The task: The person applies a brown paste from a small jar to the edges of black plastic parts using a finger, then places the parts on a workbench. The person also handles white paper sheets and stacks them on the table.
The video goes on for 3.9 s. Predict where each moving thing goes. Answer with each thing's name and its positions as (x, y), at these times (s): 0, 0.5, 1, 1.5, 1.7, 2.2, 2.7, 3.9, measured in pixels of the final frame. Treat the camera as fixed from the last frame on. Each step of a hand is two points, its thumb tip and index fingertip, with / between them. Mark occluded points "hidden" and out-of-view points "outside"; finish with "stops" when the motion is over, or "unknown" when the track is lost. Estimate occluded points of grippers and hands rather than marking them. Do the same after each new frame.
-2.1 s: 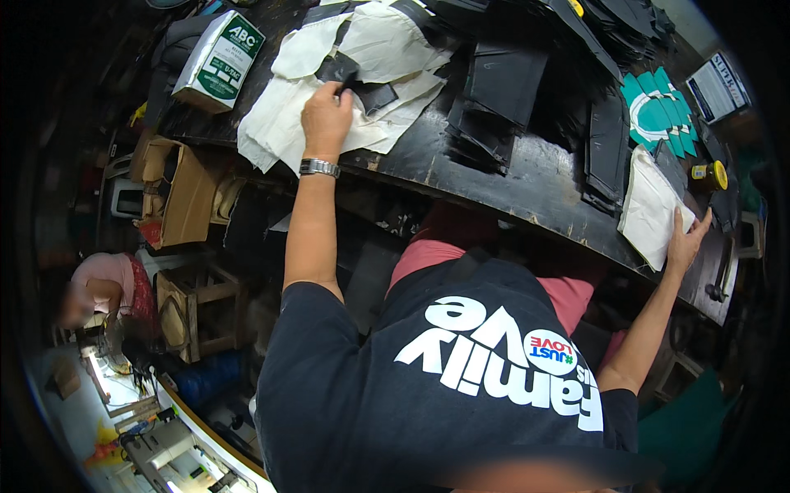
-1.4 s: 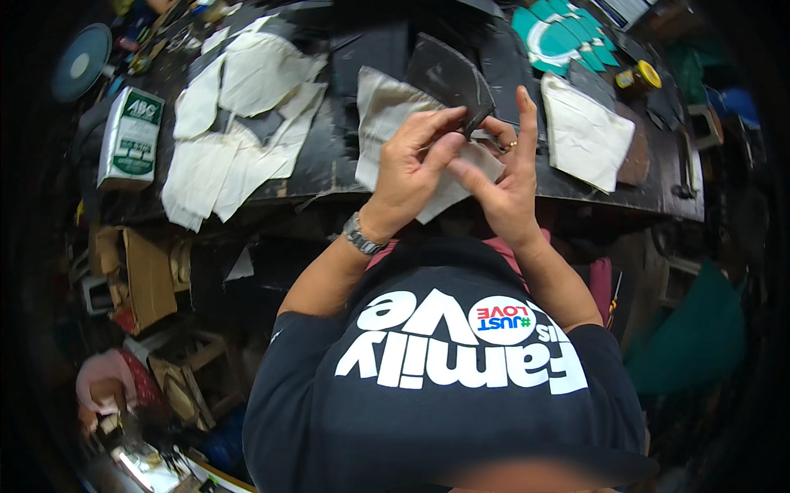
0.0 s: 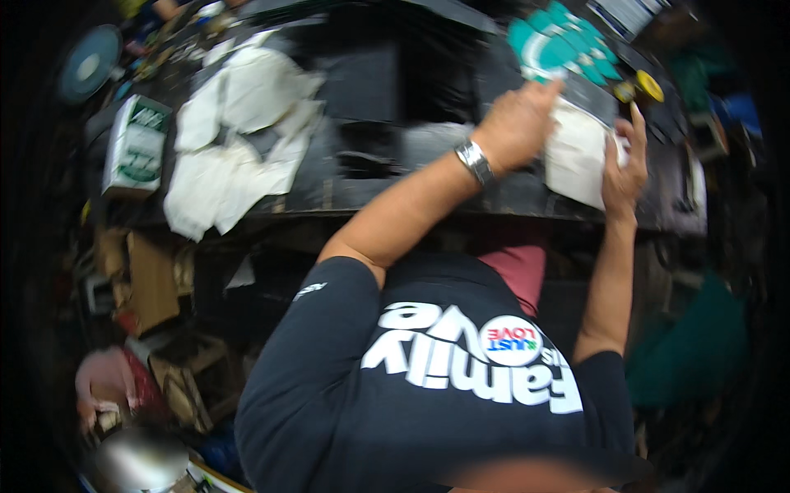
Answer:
white fabric piece with black tab: (197, 117) (192, 114) (175, 84) (487, 199) (513, 195) (587, 135) (581, 143) (582, 140)
left hand: (550, 124)/(553, 86) (228, 106)/(215, 99) (189, 117)/(186, 116) (467, 214)/(466, 191) (467, 175)/(457, 135) (522, 166)/(529, 155) (559, 109)/(553, 89) (321, 127)/(315, 121)
right hand: (610, 138)/(631, 109) (568, 147)/(590, 114) (501, 167)/(528, 107) (510, 174)/(546, 117) (545, 181)/(573, 127) (623, 119)/(644, 92) (611, 119)/(629, 97) (568, 120)/(593, 89)

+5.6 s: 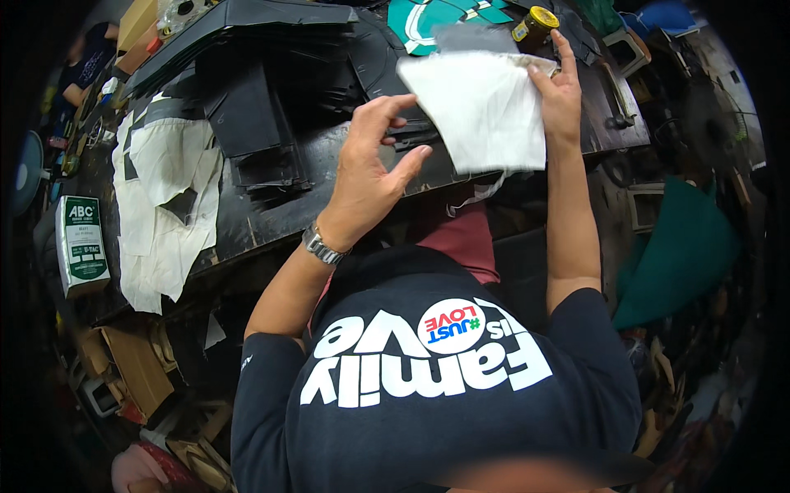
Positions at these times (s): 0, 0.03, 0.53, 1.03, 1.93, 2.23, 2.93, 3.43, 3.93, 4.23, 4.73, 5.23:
white fabric piece with black tab: (169, 154) (169, 154) (169, 154) (169, 154) (335, 234) (404, 244) (398, 202) (465, 105) (487, 106) (486, 95) stops
left hand: (423, 157)/(414, 106) (430, 154)/(427, 110) (473, 158)/(480, 129) (221, 172)/(216, 154) (379, 280)/(368, 263) (422, 297)/(434, 293) (373, 166)/(368, 129) (450, 81)/(449, 68) (467, 68)/(453, 45) (456, 64)/(433, 47) (435, 58)/(422, 53) (431, 57)/(424, 56)
right hand: (521, 70)/(541, 34) (526, 65)/(545, 31) (524, 69)/(541, 35) (479, 85)/(480, 46) (371, 148)/(345, 129) (388, 193)/(349, 170) (442, 179)/(413, 88) (540, 113)/(516, 59) (519, 93)/(544, 51) (520, 77)/(544, 41) (515, 74)/(537, 37) (508, 72)/(527, 29)

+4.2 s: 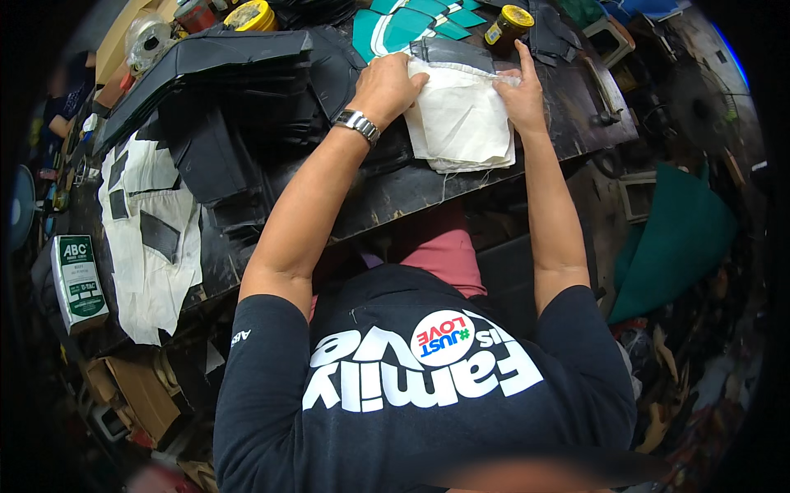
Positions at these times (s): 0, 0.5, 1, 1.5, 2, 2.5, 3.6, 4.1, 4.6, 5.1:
white fabric piece with black tab: (157, 271) (157, 271) (157, 271) (157, 271) (164, 269) (212, 291) (458, 102) (459, 106) stops
left hand: (426, 76)/(402, 60) (405, 71)/(391, 67) (399, 72)/(393, 71) (275, 181)/(269, 159) (179, 244)/(162, 236) (197, 290)/(202, 252) (363, 245)/(367, 230) (440, 170)/(437, 142) (447, 149)/(439, 114) (415, 76)/(414, 63)
right hand: (496, 82)/(518, 41) (490, 80)/(511, 38) (481, 80)/(497, 33) (437, 105)/(447, 61) (374, 167)/(373, 111) (308, 342)/(275, 221) (488, 63)/(509, 37) (479, 67)/(509, 36) (526, 97)/(545, 55) (458, 110)/(465, 71)

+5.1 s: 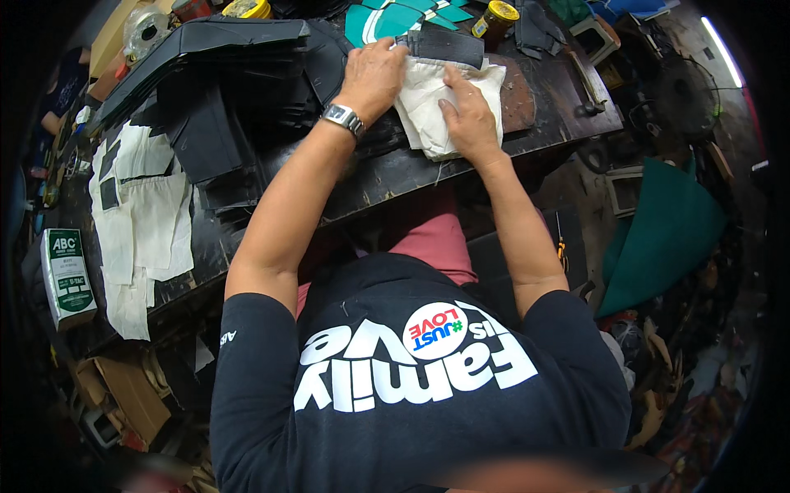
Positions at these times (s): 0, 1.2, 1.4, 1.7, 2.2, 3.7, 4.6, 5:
white fabric piece with black tab: (115, 234) (115, 234) (115, 234) (115, 234) (115, 234) (106, 226) (404, 87) (449, 86)
left hand: (405, 65)/(404, 54) (473, 143)/(469, 99) (496, 142)/(489, 112) (594, 399)/(628, 423) (649, 419)/(659, 438) (126, 241)/(119, 239) (277, 195)/(256, 155) (383, 191)/(389, 168)
right hand: (446, 98)/(453, 60) (536, 154)/(545, 123) (516, 183)/(532, 146) (509, 169)/(543, 145) (498, 149)/(533, 126) (193, 260)/(186, 160) (446, 56)/(469, 2) (475, 63)/(494, 31)

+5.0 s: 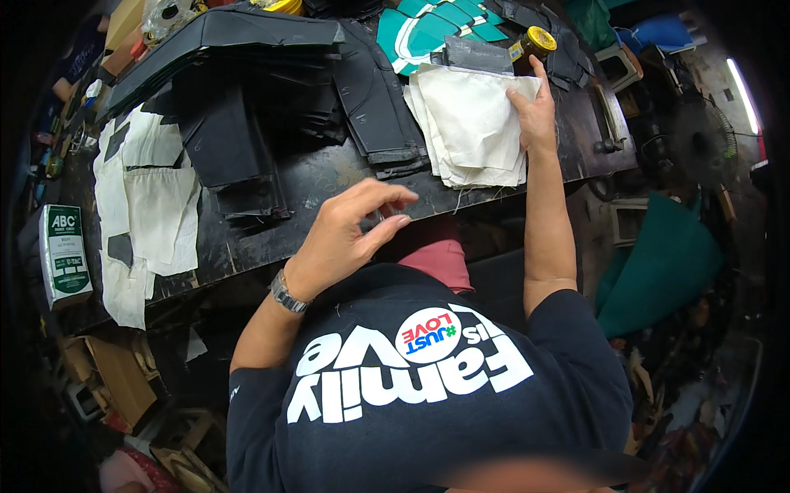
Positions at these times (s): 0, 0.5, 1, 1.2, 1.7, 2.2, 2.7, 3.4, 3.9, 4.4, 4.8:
white fabric piece with black tab: (123, 281) (123, 281) (123, 281) (123, 281) (123, 281) (131, 276) (129, 283) (125, 319) (430, 192) (477, 114) (474, 118)
left hand: (404, 219)/(413, 196) (468, 183)/(471, 132) (445, 211)/(449, 168) (289, 184)/(283, 153) (119, 257)/(105, 251) (116, 261)/(106, 265) (119, 270)/(118, 273) (100, 305)/(108, 270) (402, 166)/(411, 147) (439, 96)/(427, 70) (473, 131)/(482, 92)
right hand: (505, 89)/(529, 58) (510, 96)/(540, 62) (455, 113)/(466, 74) (465, 111)/(473, 74) (468, 109)/(473, 72) unknown

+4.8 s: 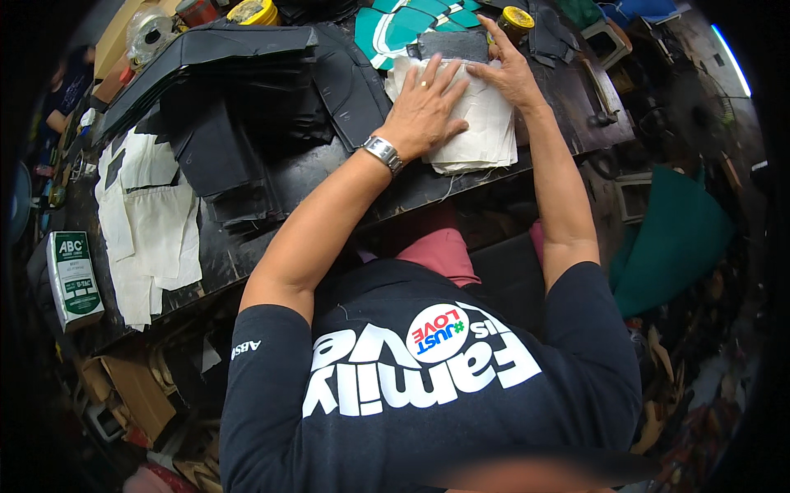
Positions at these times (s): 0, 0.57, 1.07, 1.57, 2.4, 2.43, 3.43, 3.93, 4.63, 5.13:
white fabric piece with black tab: (115, 213) (115, 213) (115, 213) (115, 213) (120, 201) (120, 202) (365, 164) (459, 96) (465, 100) (467, 99)
left hand: (460, 117)/(464, 78) (469, 130)/(468, 89) (459, 148)/(456, 107) (133, 228)/(128, 222) (143, 188)/(128, 184) (148, 189)/(129, 183) (332, 206)/(324, 182) (335, 221)/(336, 207) (335, 229)/(338, 215) (205, 226)/(199, 215)
right hand: (470, 70)/(481, 19) (500, 75)/(523, 46) (456, 85)/(467, 49) (463, 90)/(488, 53) (435, 130)/(451, 77) (430, 132)/(443, 78) (409, 134)/(418, 72) (492, 75)/(509, 47) (508, 73)/(539, 29) (429, 97)/(434, 58)

